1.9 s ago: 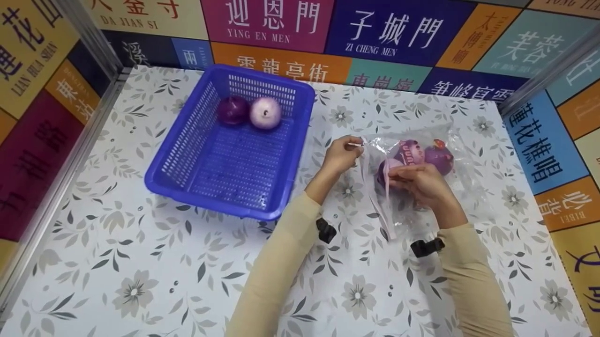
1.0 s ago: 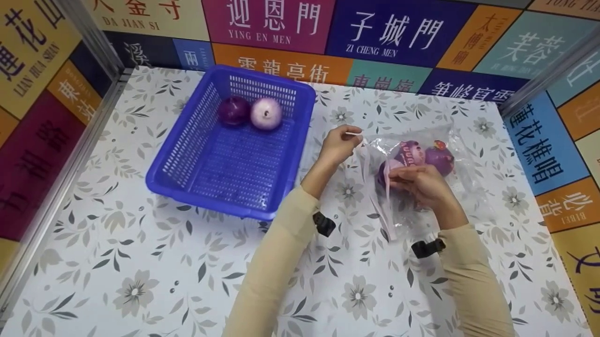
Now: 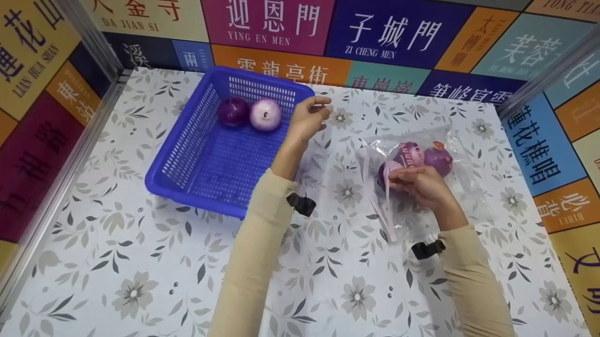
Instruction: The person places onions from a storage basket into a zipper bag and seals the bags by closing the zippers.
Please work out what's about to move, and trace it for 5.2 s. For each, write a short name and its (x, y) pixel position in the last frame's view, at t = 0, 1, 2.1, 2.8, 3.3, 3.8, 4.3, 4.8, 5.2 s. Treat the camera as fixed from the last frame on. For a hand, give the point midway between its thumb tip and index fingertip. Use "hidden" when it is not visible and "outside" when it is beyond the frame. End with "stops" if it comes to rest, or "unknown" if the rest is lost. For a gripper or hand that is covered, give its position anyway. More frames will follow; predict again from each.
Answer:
pale purple onion: (265, 115) (265, 115) (265, 115) (265, 115) (266, 115) (269, 115) (268, 115) (276, 117) (278, 117)
left hand: (337, 102) (273, 94) (267, 106) (267, 110) (265, 110) (267, 111) (267, 112) (271, 114) (272, 114)

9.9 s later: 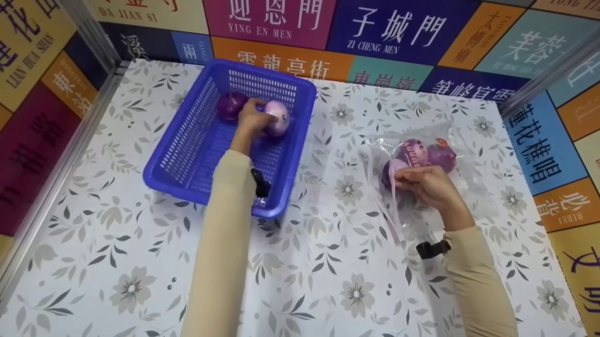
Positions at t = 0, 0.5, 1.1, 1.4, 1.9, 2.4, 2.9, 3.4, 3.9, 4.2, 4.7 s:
pale purple onion: (275, 118) (273, 113) (271, 106) (272, 104) (282, 101) (292, 104) (302, 106) (313, 112) (324, 116) (331, 122) (349, 130)
left hand: (276, 110) (274, 105) (270, 98) (272, 96) (281, 92) (291, 95) (302, 97) (313, 102) (323, 105) (332, 110) (350, 119)

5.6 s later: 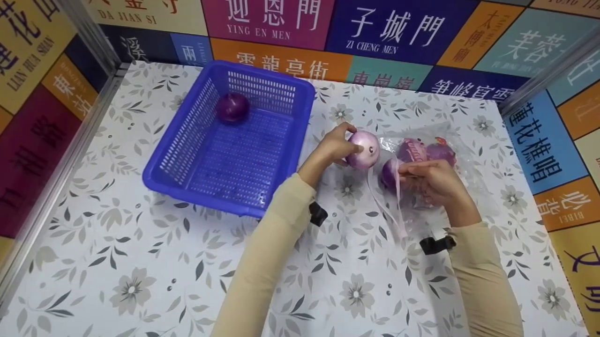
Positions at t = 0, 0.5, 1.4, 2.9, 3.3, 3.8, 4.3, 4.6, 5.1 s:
pale purple onion: (362, 150) (365, 155) (373, 169) (373, 174) (373, 170) (375, 174) (377, 173) stops
left hand: (364, 138) (368, 143) (374, 156) (374, 162) (373, 157) (373, 159) stops

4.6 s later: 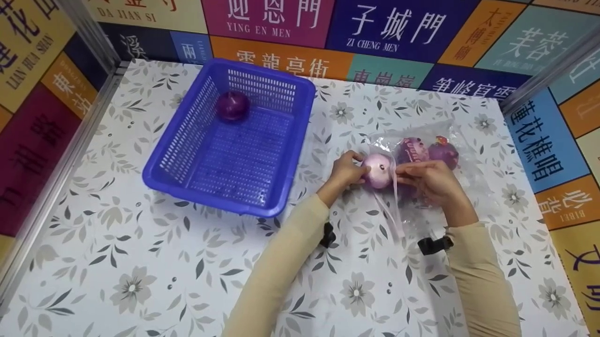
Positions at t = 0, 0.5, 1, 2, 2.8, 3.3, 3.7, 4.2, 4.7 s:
left hand: (371, 161) (373, 161) (379, 161) (382, 166) (375, 157) (378, 141) (378, 127) (364, 109) (335, 92)

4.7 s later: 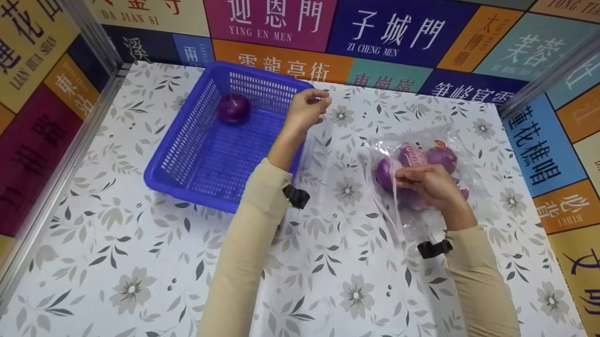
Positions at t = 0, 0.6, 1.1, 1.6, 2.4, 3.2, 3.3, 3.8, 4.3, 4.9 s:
left hand: (336, 95) (297, 82) (268, 82) (252, 89) (239, 98) (239, 101) stops

